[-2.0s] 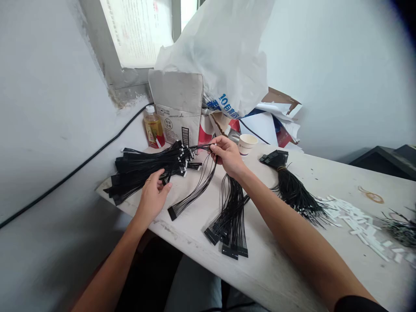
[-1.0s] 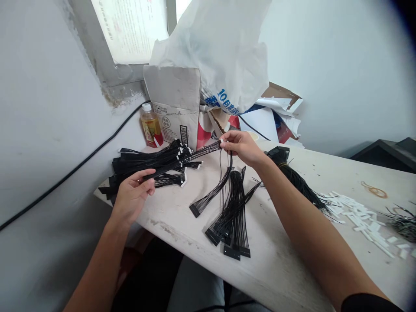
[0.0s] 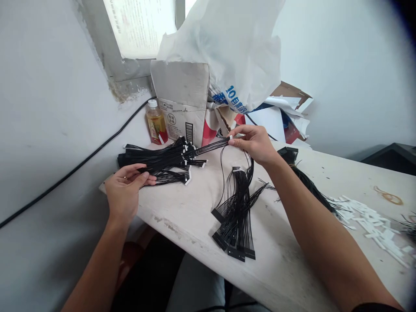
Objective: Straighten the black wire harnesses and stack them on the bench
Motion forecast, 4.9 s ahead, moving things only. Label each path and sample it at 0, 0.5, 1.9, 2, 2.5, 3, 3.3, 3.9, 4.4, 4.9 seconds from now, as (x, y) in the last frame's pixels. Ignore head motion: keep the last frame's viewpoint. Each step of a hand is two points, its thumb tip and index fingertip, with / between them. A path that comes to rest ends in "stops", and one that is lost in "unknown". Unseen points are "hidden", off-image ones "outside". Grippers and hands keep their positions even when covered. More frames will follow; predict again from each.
black wire harness: (238, 189) (244, 182) (233, 195) (235, 177) (306, 137) (236, 191) (231, 191) (215, 172) (213, 176) (234, 201)
black wire harness: (185, 156) (179, 156) (173, 198) (173, 205) (247, 192) (247, 192) (247, 192) (247, 192) (247, 192) hidden
left hand: (152, 172)/(146, 166) (128, 169)/(122, 166) (131, 171)/(123, 166) (125, 172)/(114, 169) (213, 221)/(208, 202) (192, 193)/(185, 175) (195, 205)/(191, 207) (179, 196)/(177, 188) (183, 200)/(180, 195) (205, 219)/(204, 217)
right hand: (225, 143)/(230, 140) (235, 141)/(234, 149) (228, 146)/(225, 151) (249, 126)/(243, 128) (379, 77)/(360, 79) (253, 124)/(256, 127) (246, 130)/(252, 131) (254, 145)/(255, 141) (248, 148)/(252, 147) (256, 168)/(254, 168)

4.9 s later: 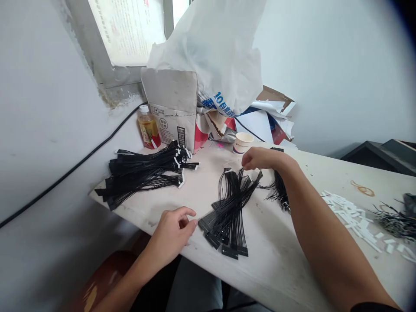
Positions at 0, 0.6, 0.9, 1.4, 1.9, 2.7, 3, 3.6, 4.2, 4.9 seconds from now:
black wire harness: hidden (143, 181) (142, 178) (161, 168) (193, 154) (208, 182) (210, 184) (210, 185) (212, 188) (227, 202)
black wire harness: hidden hidden hidden (157, 197) (178, 185) (184, 182) stops
left hand: (198, 221)/(198, 220) (115, 187)/(110, 183) (105, 190)/(103, 190) (111, 189)/(108, 181) (151, 190)/(144, 182) (173, 197)/(171, 190) (169, 194)/(169, 190) (181, 198)/(180, 191) (184, 202)/(179, 208) (209, 224)/(204, 225)
right hand: (246, 169)/(244, 169) (183, 179)/(181, 178) (183, 173)/(184, 172) (203, 140)/(212, 138) (229, 134)/(234, 131) (244, 170)/(249, 167) (256, 170)/(259, 165) (247, 173)/(243, 162) (247, 169)/(247, 162) (252, 172)/(251, 169)

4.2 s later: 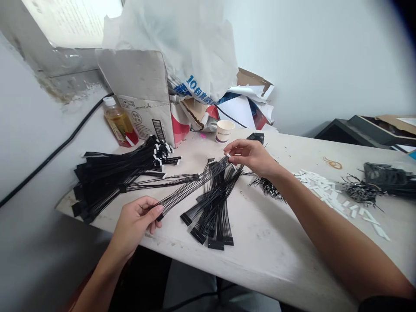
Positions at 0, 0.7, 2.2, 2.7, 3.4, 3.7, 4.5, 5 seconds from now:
black wire harness: (194, 185) (211, 196) (210, 189) (229, 196) (207, 202) hidden hidden hidden
black wire harness: hidden hidden hidden hidden hidden (132, 171) (118, 168) (182, 157)
left hand: (165, 205)/(161, 211) (193, 223)/(188, 225) (185, 221)/(174, 230) (215, 241)/(199, 250) (168, 204)/(165, 206) (106, 185)/(107, 180) (85, 187)/(80, 183) (165, 193)/(160, 198)
right hand: (226, 161)/(226, 153) (233, 163)/(232, 160) (248, 159)/(244, 143) (259, 157)/(250, 146) (229, 163)/(222, 153) (170, 169)/(167, 168) (157, 152)/(162, 151) (233, 128)/(238, 126)

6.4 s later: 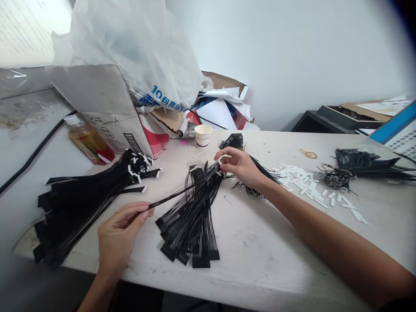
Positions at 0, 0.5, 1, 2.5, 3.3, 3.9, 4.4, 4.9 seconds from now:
black wire harness: hidden hidden hidden (85, 194) (126, 179) (190, 192) (186, 191) (183, 192)
left hand: (147, 210)/(145, 208) (149, 212)/(144, 200) (147, 212)/(143, 205) (51, 219)/(52, 219) (88, 221)/(77, 212) (161, 226)/(158, 210) (146, 223)/(144, 221) (151, 222)/(145, 210)
right hand: (219, 167)/(217, 159) (216, 168)/(219, 165) (222, 165)/(222, 162) (133, 171)/(125, 172) (173, 146)/(173, 143) (226, 169)/(218, 160) (220, 159)/(224, 157) (220, 161)/(222, 159)

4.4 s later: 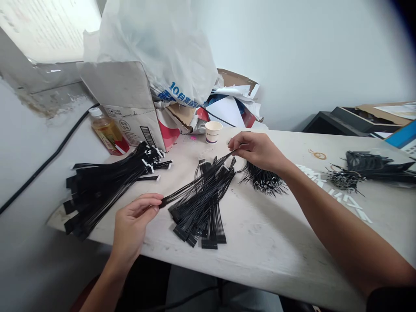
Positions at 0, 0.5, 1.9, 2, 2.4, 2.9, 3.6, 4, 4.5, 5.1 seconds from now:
left hand: (162, 205)/(160, 203) (165, 205)/(159, 195) (165, 201)/(157, 198) (165, 201)/(158, 199) (163, 202)/(157, 201) (165, 203)/(159, 203) (162, 204)/(157, 201) (163, 204)/(159, 201) (168, 207)/(161, 204) (169, 210)/(163, 208)

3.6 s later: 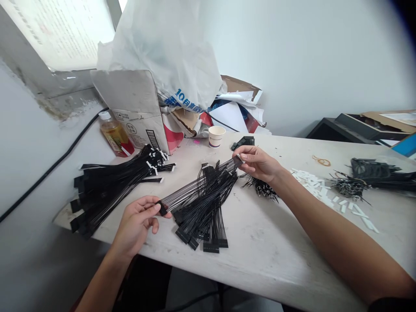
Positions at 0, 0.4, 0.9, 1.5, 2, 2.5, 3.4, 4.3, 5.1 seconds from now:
black wire harness: (198, 185) (200, 185) (203, 185) (205, 187) (205, 190) (197, 196) hidden hidden hidden
black wire harness: hidden hidden hidden hidden hidden hidden (114, 184) (175, 186) (192, 189)
left hand: (167, 205)/(161, 202) (167, 205)/(163, 202) (171, 208)/(165, 205) (173, 211)/(167, 209) (178, 213)/(171, 212) (122, 195)/(120, 197) (90, 207)/(74, 217) (148, 198)/(139, 197) (167, 212)/(163, 212)
right hand: (240, 157)/(235, 155) (239, 155)/(235, 155) (238, 155)/(236, 155) (237, 154)/(237, 156) (234, 157)/(235, 158) (178, 161)/(172, 161) (146, 156)/(151, 152) (215, 168)/(214, 163) (224, 162)/(224, 159)

